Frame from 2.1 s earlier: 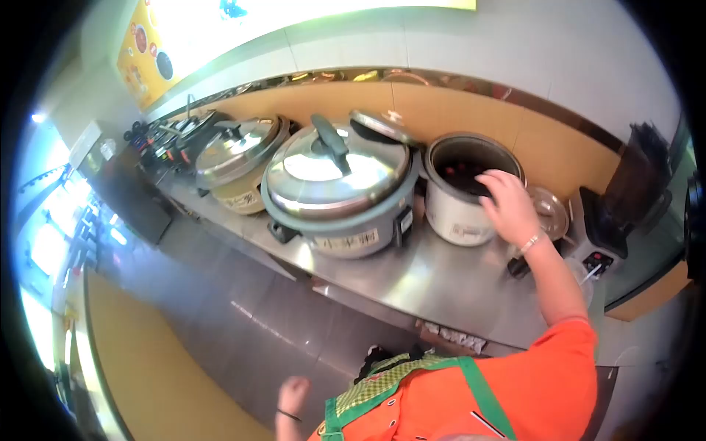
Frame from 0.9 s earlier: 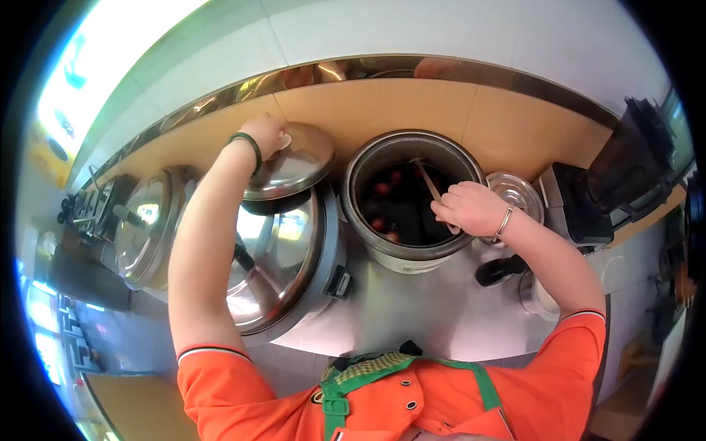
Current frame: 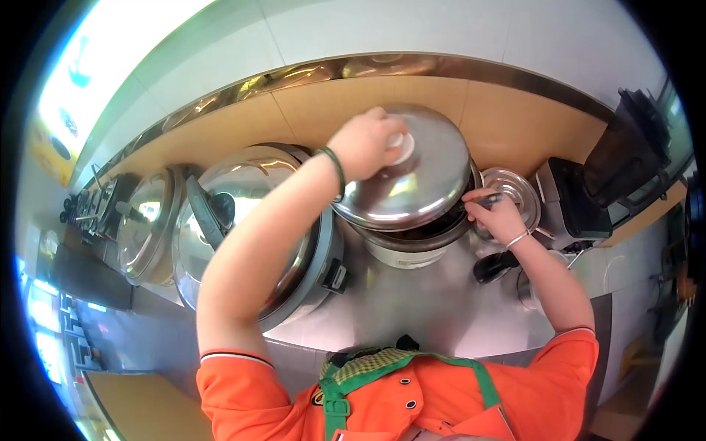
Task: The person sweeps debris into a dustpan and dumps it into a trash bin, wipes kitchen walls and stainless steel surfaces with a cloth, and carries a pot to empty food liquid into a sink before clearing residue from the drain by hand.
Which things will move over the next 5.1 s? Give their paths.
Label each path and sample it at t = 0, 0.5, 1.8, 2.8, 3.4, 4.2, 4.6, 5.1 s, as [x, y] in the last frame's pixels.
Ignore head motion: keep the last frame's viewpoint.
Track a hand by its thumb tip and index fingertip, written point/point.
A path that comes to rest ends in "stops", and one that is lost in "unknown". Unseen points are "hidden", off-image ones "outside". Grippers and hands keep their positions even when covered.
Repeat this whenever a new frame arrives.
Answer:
domed steel lid with white knob: [402, 165] [414, 184] hidden hidden hidden hidden hidden hidden
flat steel lid with black knob: hidden hidden [113, 200] [113, 200] [113, 200] [104, 231] [143, 276] [166, 265]
left hand: [396, 148]/[402, 132] [422, 179]/[427, 160] [169, 424]/[171, 421] [105, 333]/[106, 330] [105, 295]/[109, 291] [96, 271]/[98, 267] [93, 231]/[94, 225] [99, 203]/[100, 197]
right hand: [468, 204]/[467, 204] [481, 261]/[476, 246] [157, 387]/[161, 392] [110, 322]/[110, 320] [82, 245]/[84, 242] [83, 224]/[85, 218] [113, 260]/[115, 258] [131, 247]/[133, 242]

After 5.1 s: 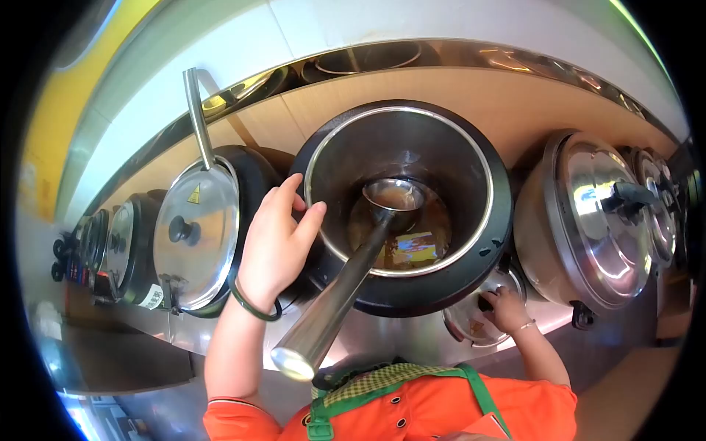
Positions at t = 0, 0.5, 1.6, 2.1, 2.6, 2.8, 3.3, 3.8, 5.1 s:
stainless steel soup pot: [398, 193] [399, 194] [384, 169] [298, 423] outside [241, 438] [284, 411] [288, 417] outside
long-handled steel ladle: [359, 262] [359, 262] hidden hidden hidden outside outside outside outside
left hand: [318, 212]/[296, 180] [310, 194]/[299, 170] [120, 22]/[99, 44] unknown
right hand: [489, 308]/[487, 294] [482, 178]/[489, 148] unknown

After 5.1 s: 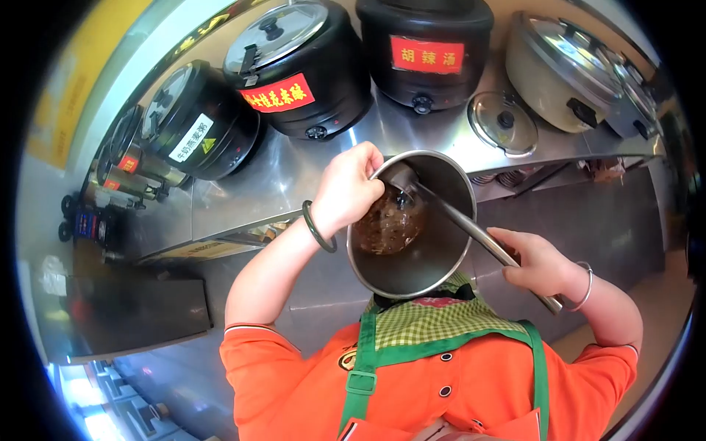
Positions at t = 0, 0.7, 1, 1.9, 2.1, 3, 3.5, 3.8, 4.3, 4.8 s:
stainless steel soup pot: [409, 224] [583, 285] [638, 282] [688, 234] hidden hidden hidden hidden hidden hidden
long-handled steel ladle: [463, 223] [596, 293] [643, 300] hidden hidden hidden hidden hidden hidden hidden
left hand: [374, 185]/[374, 172] [581, 254]/[582, 244] [641, 258]/[644, 251] [688, 221]/[689, 220] unknown
right hand: [510, 270]/[490, 231] [605, 339]/[610, 314] [638, 342]/[643, 321] unknown

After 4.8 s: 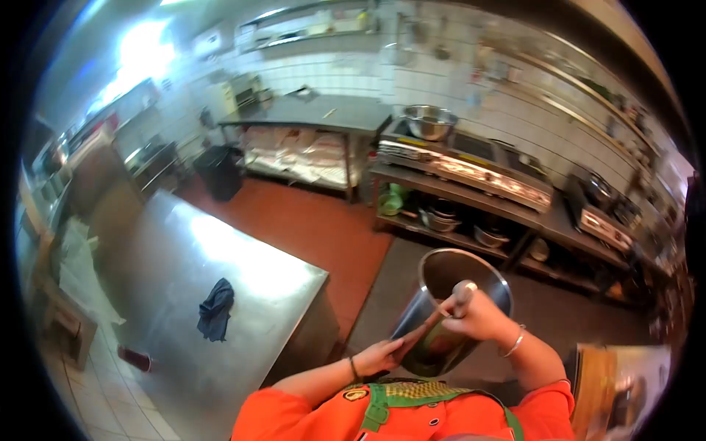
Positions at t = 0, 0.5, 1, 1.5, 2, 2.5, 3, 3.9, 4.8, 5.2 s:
stainless steel soup pot: [455, 309] [384, 164] [292, 120] [242, 111] [193, 117] [170, 125] [151, 133] [147, 136] stops
long-handled steel ladle: [447, 309] [384, 155] [300, 114] [244, 110] [196, 111] [175, 123] [159, 133] [153, 137] stops
left hand: [398, 344]/[408, 346] [371, 201]/[373, 207] [284, 124]/[272, 122] [237, 115]/[234, 115] [195, 118]/[191, 118] [171, 125]/[167, 125] [152, 133]/[150, 133] stops
right hand: [447, 324]/[457, 315] [385, 160]/[380, 158] [298, 119]/[295, 119] [246, 110]/[244, 110] [195, 113]/[195, 114] [175, 121]/[175, 121] [160, 130]/[160, 131] [153, 137]/[153, 137] stops

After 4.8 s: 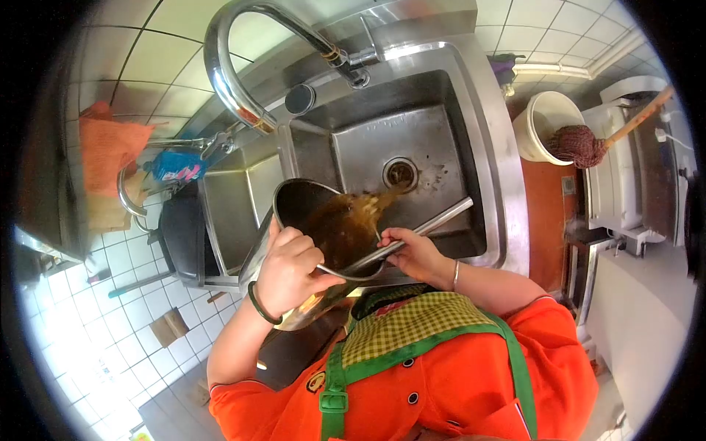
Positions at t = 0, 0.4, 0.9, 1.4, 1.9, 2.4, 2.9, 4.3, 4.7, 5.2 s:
stainless steel soup pot: [317, 245] [319, 242] [318, 243] [324, 238] [331, 237] [330, 241] [327, 243] [240, 346] [238, 314] [248, 282]
long-handled steel ladle: [397, 244] [399, 241] [402, 234] [413, 221] [443, 205] [434, 210] [416, 219] [236, 340] [219, 300] [227, 322]
left hand: [334, 283]/[313, 270] [342, 272]/[322, 259] [348, 265]/[328, 249] [372, 230]/[349, 213] [383, 227]/[361, 209] [376, 232]/[354, 216] [356, 253]/[336, 235] [256, 382]/[245, 378] [259, 353]/[255, 358] [260, 326]/[258, 334]
right hand: [392, 231]/[389, 236] [395, 227]/[392, 231] [397, 223]/[392, 225] [403, 212]/[396, 216] [445, 188]/[437, 198] [433, 199]/[427, 202] [405, 212]/[401, 216] [255, 352]/[242, 336] [391, 221]/[390, 209] [385, 196]/[387, 179]

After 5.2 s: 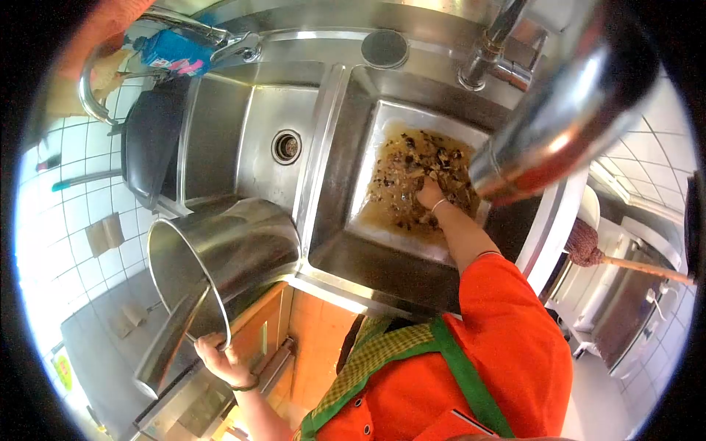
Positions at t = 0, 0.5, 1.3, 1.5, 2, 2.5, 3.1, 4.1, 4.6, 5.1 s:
stainless steel soup pot: [221, 262] [221, 270] [219, 275] [222, 272] [226, 272] [225, 271] [226, 272] [219, 178] [255, 139] [266, 131]
long-handled steel ladle: [182, 320] [210, 353] [216, 355] [219, 355] [220, 358] [222, 354] [222, 354] [192, 215] [247, 154] [270, 160]
left hand: [231, 341]/[222, 341] [225, 344]/[216, 341] [226, 346]/[219, 339] [230, 346]/[213, 337] [231, 347]/[210, 338] [229, 347]/[204, 341] [231, 347]/[205, 340] [216, 230]/[204, 232] [244, 179]/[238, 178] [257, 178]/[256, 175]
right hand: [416, 198]/[425, 179] [422, 194]/[416, 175] [417, 207]/[419, 188] [421, 205]/[418, 189] [402, 204]/[401, 198] [418, 206]/[411, 195] [415, 210]/[414, 191] [452, 215]/[472, 202] [413, 184]/[438, 174] [406, 196]/[396, 185]

